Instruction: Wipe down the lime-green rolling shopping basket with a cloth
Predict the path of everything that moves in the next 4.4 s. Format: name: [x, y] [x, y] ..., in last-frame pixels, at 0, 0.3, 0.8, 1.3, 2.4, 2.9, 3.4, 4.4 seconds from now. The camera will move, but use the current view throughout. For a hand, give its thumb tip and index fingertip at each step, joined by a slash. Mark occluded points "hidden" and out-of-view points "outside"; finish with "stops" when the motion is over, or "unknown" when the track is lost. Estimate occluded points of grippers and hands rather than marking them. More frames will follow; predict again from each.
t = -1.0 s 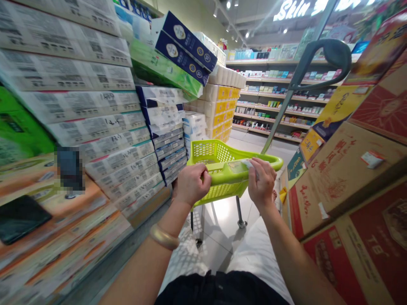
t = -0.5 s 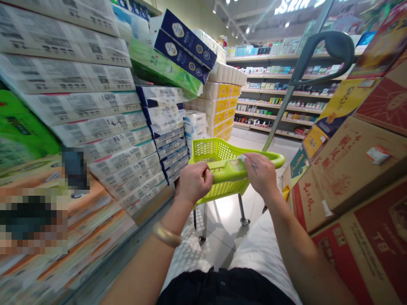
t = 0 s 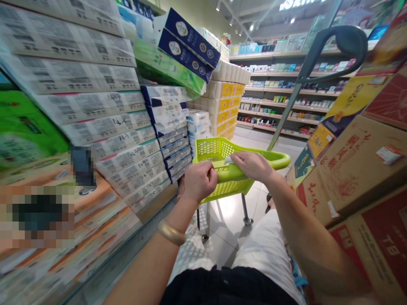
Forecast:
small white cloth: [229, 159] [231, 159] [241, 158] [229, 162] [226, 166] [231, 165] [236, 160] [238, 156]
right hand: [231, 156]/[230, 164] [233, 156]/[234, 164] [239, 155]/[242, 165] [233, 159]/[230, 162] [232, 168]/[226, 163] [235, 169]/[229, 163] [236, 160]/[232, 159] [242, 156]/[238, 158]

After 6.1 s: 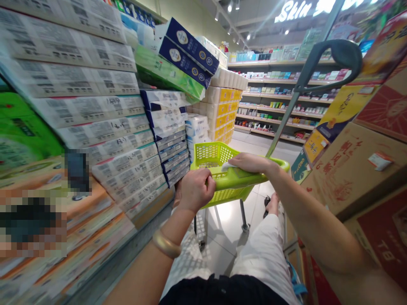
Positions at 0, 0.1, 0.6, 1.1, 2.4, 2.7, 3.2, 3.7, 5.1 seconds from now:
lime-green rolling shopping basket: [226, 173] [226, 173] [221, 169] [227, 173] [234, 174] [232, 178] [233, 180] [235, 178] [227, 162]
small white cloth: [226, 167] [238, 162] [223, 173] [251, 165] [265, 178] [251, 193] [253, 197] [242, 194] [246, 176]
left hand: [209, 178]/[210, 183] [209, 177]/[210, 183] [207, 178]/[207, 184] [203, 177]/[204, 183] [227, 170]/[228, 169] [221, 173]/[225, 172] [219, 172]/[225, 171] [220, 174]/[227, 172] [236, 172]/[234, 169]
right hand: [229, 162]/[234, 173] [236, 159]/[241, 171] [227, 170]/[223, 174] [257, 166]/[249, 163] [274, 180]/[262, 176] [261, 196]/[247, 190] [262, 197]/[249, 192] [249, 200]/[243, 191] [252, 179]/[246, 175]

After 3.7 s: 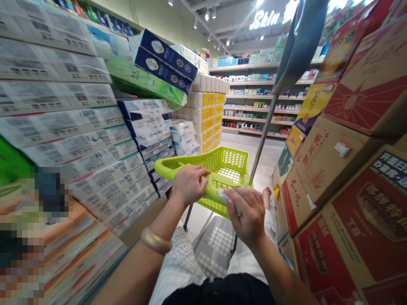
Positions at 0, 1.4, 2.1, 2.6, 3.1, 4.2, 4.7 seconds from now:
lime-green rolling shopping basket: [218, 180] [209, 165] [210, 166] [211, 167] [211, 168] [216, 180] [212, 180]
small white cloth: [224, 195] [228, 177] [233, 182] [239, 184] [248, 178] hidden [242, 167]
left hand: [204, 177]/[211, 175] [220, 174]/[218, 171] [216, 176]/[217, 174] [216, 178]/[217, 175] [217, 178]/[218, 175] [207, 181]/[213, 177] [187, 176]/[198, 173]
right hand: [231, 200]/[225, 192] [234, 179]/[229, 176] [238, 187]/[232, 181] [243, 190]/[237, 183] [254, 181]/[247, 178] unknown

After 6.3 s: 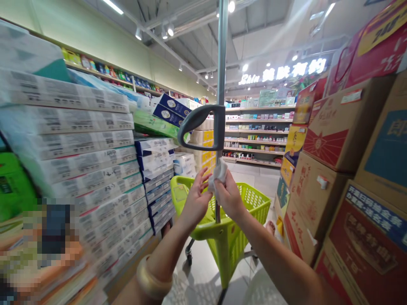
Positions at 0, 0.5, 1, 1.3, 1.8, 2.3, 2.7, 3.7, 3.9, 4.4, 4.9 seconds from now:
lime-green rolling shopping basket: [224, 222] [230, 219] [227, 219] [226, 220] [220, 221] [218, 223] [219, 221] [219, 216] [218, 215] [217, 210] [215, 208]
small white cloth: [218, 175] [216, 195] [216, 191] [222, 149] [165, 132] [206, 116] [209, 165] [231, 208] [222, 214] [212, 219] [214, 218]
left hand: [216, 193]/[209, 168] [212, 216]/[215, 189] [212, 216]/[213, 188] [202, 179]/[189, 150] [199, 173]/[186, 140] [194, 177]/[185, 138] [194, 177]/[183, 140] [209, 215]/[215, 197] [205, 217]/[214, 199] [203, 220]/[212, 211] [202, 223]/[205, 217]
right hand: [213, 179]/[213, 167] [210, 201]/[215, 184] [210, 195]/[210, 186] [215, 154]/[217, 145] [178, 146]/[157, 124] [205, 120]/[201, 95] [211, 163]/[209, 155] [231, 212]/[233, 198] [224, 222]/[223, 207] [217, 225]/[208, 217] [206, 236]/[204, 227]

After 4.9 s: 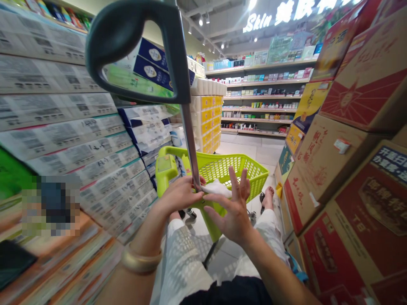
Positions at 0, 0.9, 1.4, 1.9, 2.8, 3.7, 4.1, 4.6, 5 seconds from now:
small white cloth: [216, 188] [209, 190] [208, 191] [213, 186] [215, 191] [208, 192] [213, 179] [220, 184] [206, 189]
left hand: [203, 193]/[205, 188] [202, 192]/[204, 191] [204, 189]/[205, 184] [204, 188]/[205, 185] [202, 187]/[203, 183] stops
right hand: [208, 206]/[205, 197] [215, 197]/[208, 181] [216, 194]/[206, 188] [213, 189]/[210, 180] [213, 190]/[209, 187] [206, 196]/[203, 189] [215, 182]/[212, 179] [221, 180]/[218, 183] [205, 196]/[202, 184]

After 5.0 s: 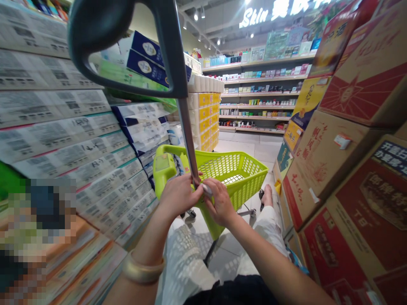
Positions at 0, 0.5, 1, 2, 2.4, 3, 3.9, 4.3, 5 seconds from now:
small white cloth: [207, 189] [206, 192] [207, 193] [205, 191] [214, 185] [211, 185] [211, 185] [203, 188] [210, 185]
left hand: [202, 185]/[201, 186] [201, 185]/[201, 185] [201, 185]/[200, 185] [200, 185]/[200, 186] [200, 186]/[198, 189] [199, 186]/[197, 189] [198, 186]/[197, 187] [198, 186]/[197, 186] [192, 183]/[182, 162]
right hand: [206, 196]/[203, 183] [209, 199]/[200, 185] [210, 197]/[201, 187] [205, 198]/[199, 186] [215, 191]/[209, 182] [211, 188]/[206, 185] [214, 186]/[209, 185] [203, 188]/[200, 188] [211, 185]/[207, 184]

